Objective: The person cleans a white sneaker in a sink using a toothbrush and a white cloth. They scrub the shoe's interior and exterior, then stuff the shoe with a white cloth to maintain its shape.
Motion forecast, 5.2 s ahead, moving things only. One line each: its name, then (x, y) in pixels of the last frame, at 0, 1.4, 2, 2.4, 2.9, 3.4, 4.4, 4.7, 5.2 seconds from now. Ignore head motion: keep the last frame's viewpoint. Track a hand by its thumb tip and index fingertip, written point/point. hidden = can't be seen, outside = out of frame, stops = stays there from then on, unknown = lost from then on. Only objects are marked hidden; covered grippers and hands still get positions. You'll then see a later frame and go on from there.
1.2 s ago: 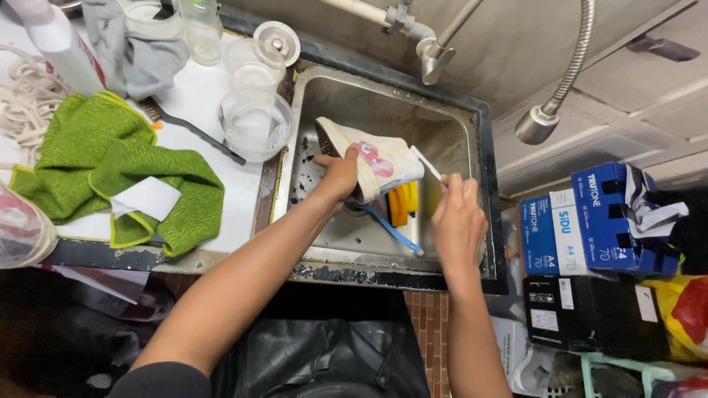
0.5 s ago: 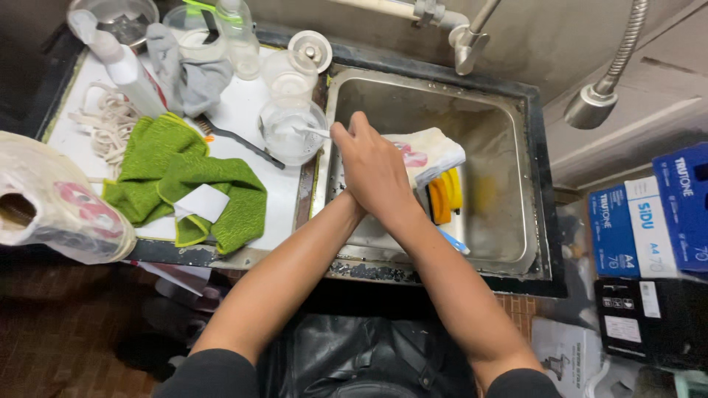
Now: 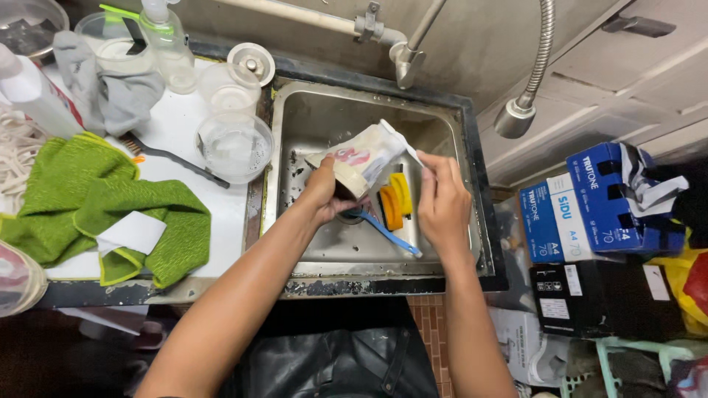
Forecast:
white high-top sneaker with pink heart: (363, 160) (369, 171) (371, 146) (348, 114) (339, 130) (343, 137) stops
white toothbrush: (407, 147) (401, 186) (284, 149) (294, 124) (383, 176) (396, 169) (362, 122) (385, 120) (393, 116)
left hand: (338, 154)/(339, 175) (353, 165)/(334, 174) (352, 165)/(351, 165) (323, 155)/(341, 164) (322, 159)/(352, 171) (327, 162)/(357, 172) (322, 163)/(350, 169) (325, 166)/(352, 176) (324, 164)/(347, 178)
right hand: (426, 177)/(414, 167) (433, 214)/(422, 204) (332, 183)/(313, 168) (328, 163)/(315, 143) (401, 219)/(392, 203) (404, 209)/(396, 193) (384, 153)/(376, 145) (403, 158)/(395, 153) (404, 161)/(397, 150)

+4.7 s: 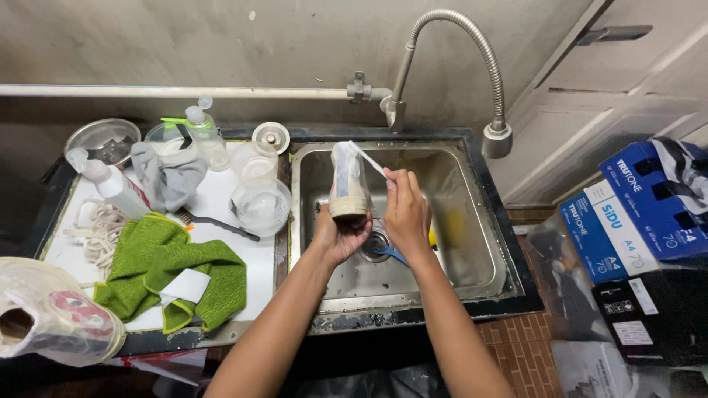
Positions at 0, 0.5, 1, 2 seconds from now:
white toothbrush: (372, 161) (378, 157) (274, 196) (380, 187)
left hand: (338, 209)/(364, 215) (337, 208)/(360, 217) (331, 219)/(332, 225) (333, 200)/(368, 204)
right hand: (392, 190)/(387, 187) (394, 192)/(388, 184) (325, 209)/(316, 199) (394, 221)/(387, 214)

